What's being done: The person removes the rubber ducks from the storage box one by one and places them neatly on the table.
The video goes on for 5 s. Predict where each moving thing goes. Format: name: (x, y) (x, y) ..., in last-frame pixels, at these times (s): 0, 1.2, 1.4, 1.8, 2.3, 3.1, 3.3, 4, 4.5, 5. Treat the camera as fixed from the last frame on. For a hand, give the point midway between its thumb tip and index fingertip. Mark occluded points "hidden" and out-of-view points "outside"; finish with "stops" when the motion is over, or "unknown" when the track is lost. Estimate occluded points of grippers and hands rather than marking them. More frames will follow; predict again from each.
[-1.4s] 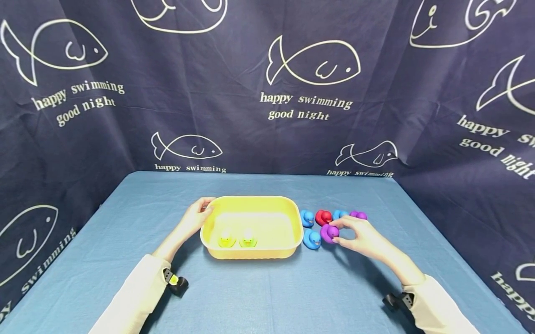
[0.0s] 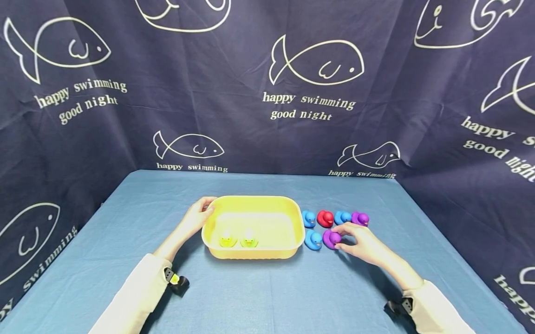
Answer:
right hand: (339, 241) (322, 229) (316, 228) (300, 227) (283, 229) (260, 232) (256, 234) (251, 239) stops

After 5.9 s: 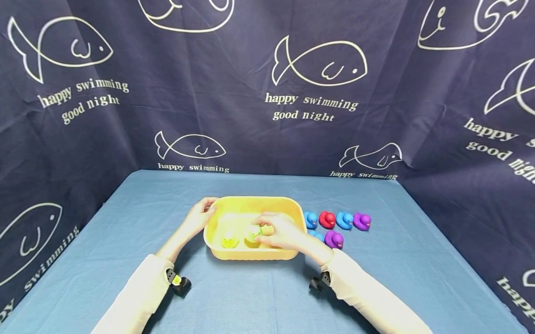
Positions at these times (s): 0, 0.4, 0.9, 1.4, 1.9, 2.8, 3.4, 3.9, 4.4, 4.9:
light green rubber duck: (254, 234) (260, 232) (268, 229) (277, 228) (288, 228) (304, 228) (313, 228) (322, 232) (329, 234) (338, 233)
right hand: (258, 234) (263, 234) (273, 231) (282, 229) (293, 230) (309, 229) (319, 230) (330, 234) (337, 235) (347, 234)

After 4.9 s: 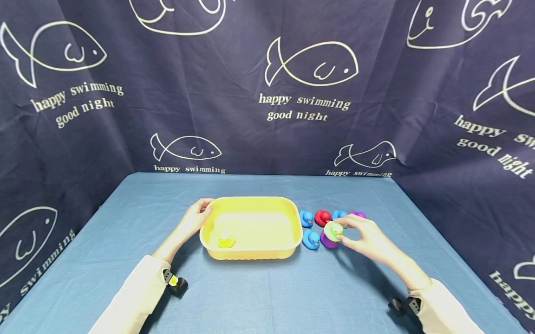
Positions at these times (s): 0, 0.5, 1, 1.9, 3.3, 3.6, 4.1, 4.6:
light green rubber duck: (333, 231) (340, 230) (347, 233) (349, 238) stops
right hand: (341, 232) (350, 231) (356, 233) (357, 238) (348, 227) (340, 226) (323, 227) (307, 225)

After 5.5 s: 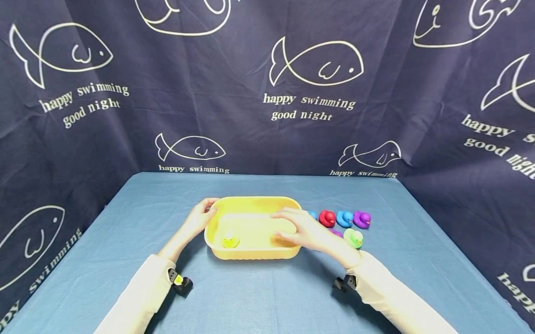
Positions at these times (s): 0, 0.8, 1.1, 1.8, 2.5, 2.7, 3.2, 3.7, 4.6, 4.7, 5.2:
yellow rubber duck: (231, 239) (231, 239) (231, 239) (230, 239) (231, 238) (232, 238) (232, 239) (232, 237) (236, 232) (238, 230) (251, 226)
right hand: (278, 229) (251, 230) (242, 231) (233, 235) (235, 239) (234, 236) (235, 240) (235, 237) (237, 232) (239, 232) (253, 229)

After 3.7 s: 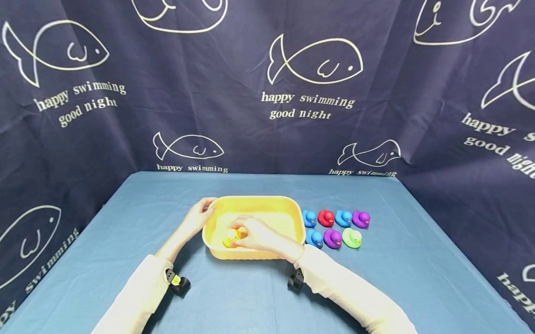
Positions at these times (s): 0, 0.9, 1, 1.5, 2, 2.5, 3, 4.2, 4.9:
yellow rubber duck: (231, 237) (234, 231) (236, 229) (249, 225) (262, 225) (274, 225) (285, 224) (320, 226) (339, 229)
right hand: (233, 237) (236, 232) (237, 231) (251, 228) (264, 226) (277, 226) (288, 224) (327, 227) (347, 229)

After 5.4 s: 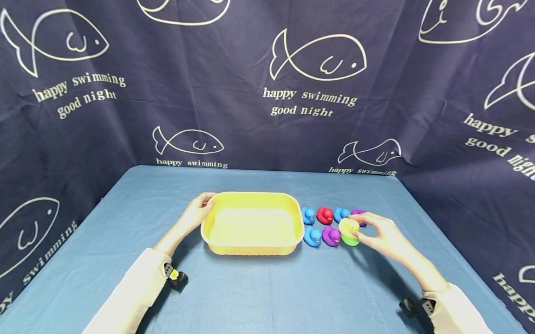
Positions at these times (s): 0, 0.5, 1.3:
yellow rubber duck: (349, 228) (358, 230) (370, 232)
right hand: (358, 227) (368, 228) (379, 231)

